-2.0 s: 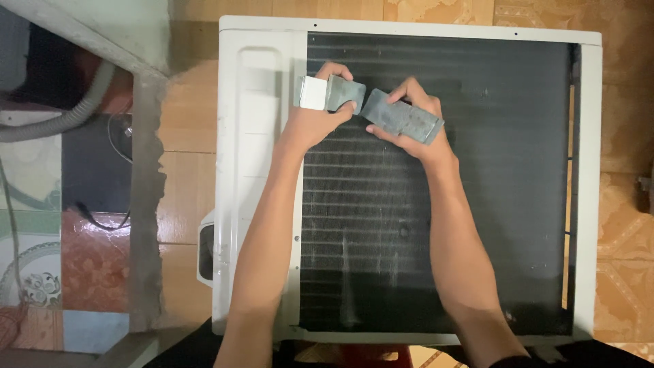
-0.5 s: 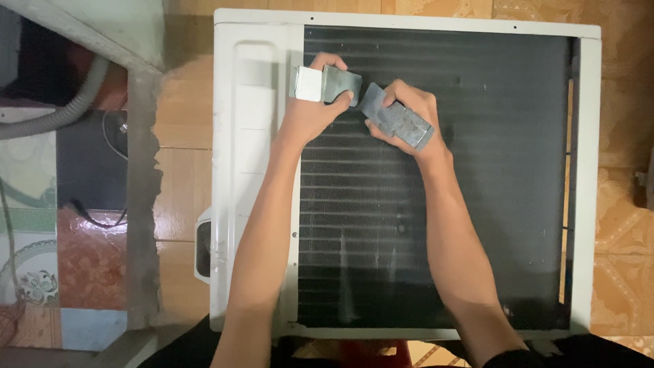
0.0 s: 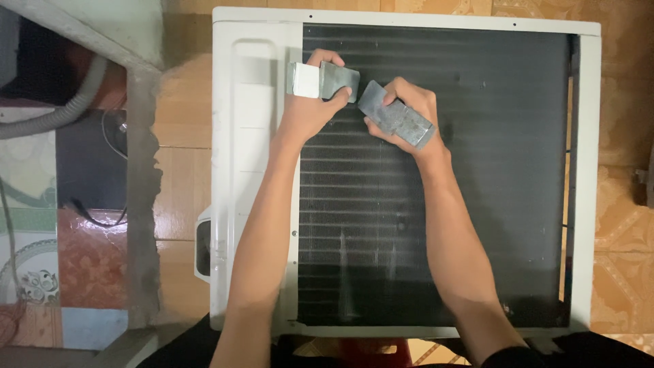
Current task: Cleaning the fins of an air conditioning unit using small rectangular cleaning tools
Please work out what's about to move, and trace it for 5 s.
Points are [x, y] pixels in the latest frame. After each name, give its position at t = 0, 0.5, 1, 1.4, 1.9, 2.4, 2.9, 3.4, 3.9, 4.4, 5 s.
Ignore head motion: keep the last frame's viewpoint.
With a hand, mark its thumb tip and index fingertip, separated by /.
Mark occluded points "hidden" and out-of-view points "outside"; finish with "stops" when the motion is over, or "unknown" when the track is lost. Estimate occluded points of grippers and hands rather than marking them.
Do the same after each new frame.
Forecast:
gray rectangular metal fin tool: [396, 114] [397, 113] [399, 113] [400, 113] [399, 111] [398, 113] [399, 111] [399, 110] [401, 104] [407, 99] [402, 102]
right hand: [366, 124]/[387, 107] [371, 121]/[388, 105] [371, 123]/[388, 105] [371, 121]/[389, 104] [371, 120]/[388, 103] [373, 123]/[390, 105] [375, 120]/[390, 104] [375, 119]/[387, 103] [377, 115]/[386, 94] [382, 113]/[390, 91] [377, 114]/[386, 92]

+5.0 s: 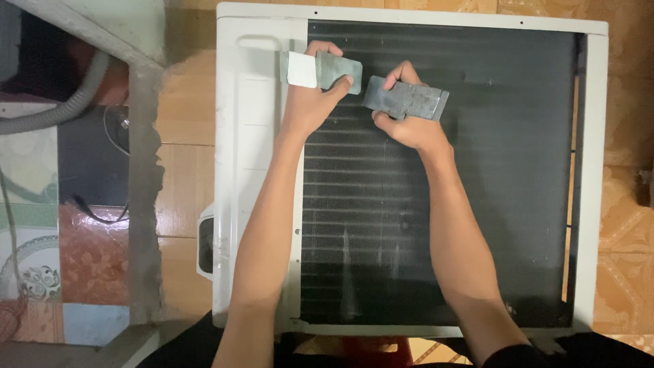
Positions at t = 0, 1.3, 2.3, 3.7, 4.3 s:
bent metal fin tool with white patch: [321, 71] [320, 69] [321, 70] [380, 128] [433, 114]
gray rectangular metal fin tool: [406, 99] [406, 98] [405, 99] [562, 147] [549, 61]
left hand: [346, 83]/[338, 56] [346, 82]/[338, 54] [345, 82]/[339, 54] [415, 106]/[401, 102] [459, 131]/[450, 104]
right hand: [380, 111]/[389, 89] [380, 112]/[390, 89] [379, 112]/[391, 89] [543, 156]/[529, 134] [510, 85]/[519, 80]

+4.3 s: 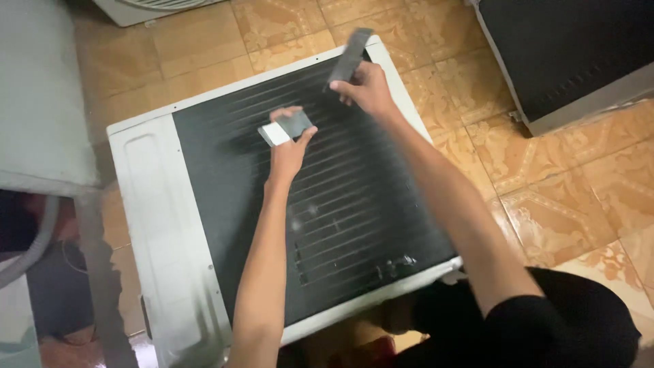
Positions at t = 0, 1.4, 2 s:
bent metal fin tool with white patch: [284, 129] [274, 104] [270, 102]
gray rectangular metal fin tool: [348, 60] [352, 60] [440, 39]
left hand: [315, 133]/[290, 117] [296, 109]/[284, 91] [294, 105]/[281, 89]
right hand: [334, 87]/[338, 80] [341, 87]/[344, 75] [417, 44]/[426, 41]

